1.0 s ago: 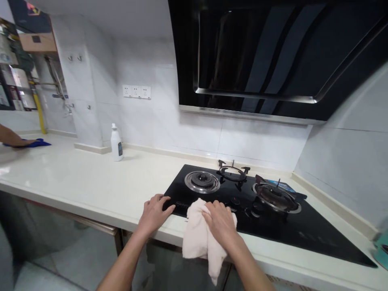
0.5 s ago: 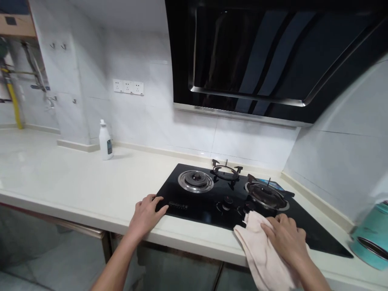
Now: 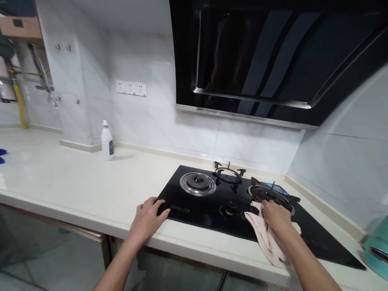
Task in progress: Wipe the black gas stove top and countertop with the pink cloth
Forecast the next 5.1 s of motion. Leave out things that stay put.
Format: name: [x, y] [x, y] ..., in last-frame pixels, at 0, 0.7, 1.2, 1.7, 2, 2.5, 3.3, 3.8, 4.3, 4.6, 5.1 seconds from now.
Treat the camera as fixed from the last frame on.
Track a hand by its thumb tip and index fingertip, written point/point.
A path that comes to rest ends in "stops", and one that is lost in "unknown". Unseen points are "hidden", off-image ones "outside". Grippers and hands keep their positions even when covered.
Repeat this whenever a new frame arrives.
pink cloth: [271, 233] [226, 195] [211, 207] [233, 232] [270, 234] [275, 231] [204, 206] [179, 220] [257, 235] [294, 242] [209, 232]
left hand: [167, 210]/[164, 203] [167, 209]/[165, 204] [165, 209]/[164, 204] [165, 208]/[164, 203] [166, 209]/[164, 203] [166, 209]/[165, 203] [165, 204]/[165, 201] [161, 203]/[165, 201] [165, 207]/[164, 202] stops
right hand: [267, 207]/[264, 209] [219, 195]/[222, 190] [208, 208]/[204, 209] [240, 242]/[227, 233] [284, 247]/[264, 234] [280, 230]/[279, 218] [195, 199]/[197, 192] [167, 226]/[169, 215] [255, 236]/[253, 225] [294, 241]/[295, 231] [205, 234]/[206, 222]

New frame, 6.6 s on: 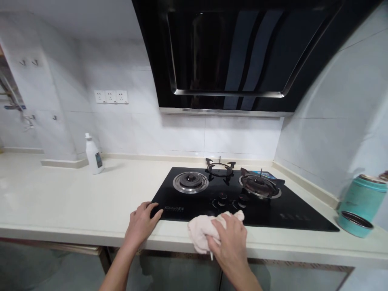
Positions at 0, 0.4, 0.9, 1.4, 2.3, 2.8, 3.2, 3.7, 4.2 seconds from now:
pink cloth: [212, 231] [215, 238] [277, 245] [251, 242] [250, 244] [266, 245] [239, 240] [195, 236] [205, 241]
right hand: [213, 235]/[212, 222] [219, 247]/[218, 230] [285, 252]/[280, 233] [255, 250]/[250, 231] [261, 254]/[252, 235] [272, 250]/[265, 233] [238, 238]/[236, 225] [189, 236]/[193, 225] [208, 242]/[207, 226]

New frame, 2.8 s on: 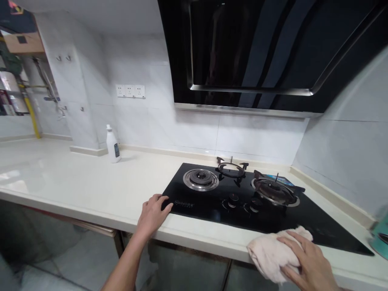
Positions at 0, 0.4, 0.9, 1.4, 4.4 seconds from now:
pink cloth: [278, 254] [248, 244] [203, 233] [212, 239] [222, 233]
right hand: [285, 260]/[278, 241] [247, 241]/[246, 228] [197, 232]/[202, 222] [215, 241]/[215, 225] [220, 232]/[224, 223]

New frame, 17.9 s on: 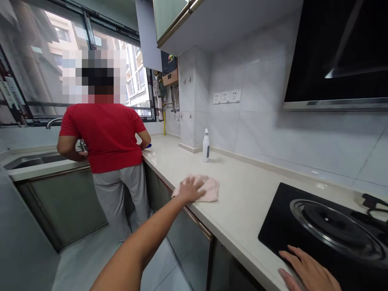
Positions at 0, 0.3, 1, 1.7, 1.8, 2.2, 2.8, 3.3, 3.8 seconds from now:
pink cloth: [198, 189] [187, 185] [256, 255] [275, 267] [292, 284] outside outside outside outside
left hand: [207, 192]/[204, 183] [189, 187]/[188, 182] [261, 267]/[265, 258] [286, 281]/[288, 269] [297, 290]/[301, 276] outside outside outside [330, 261]/[334, 262]

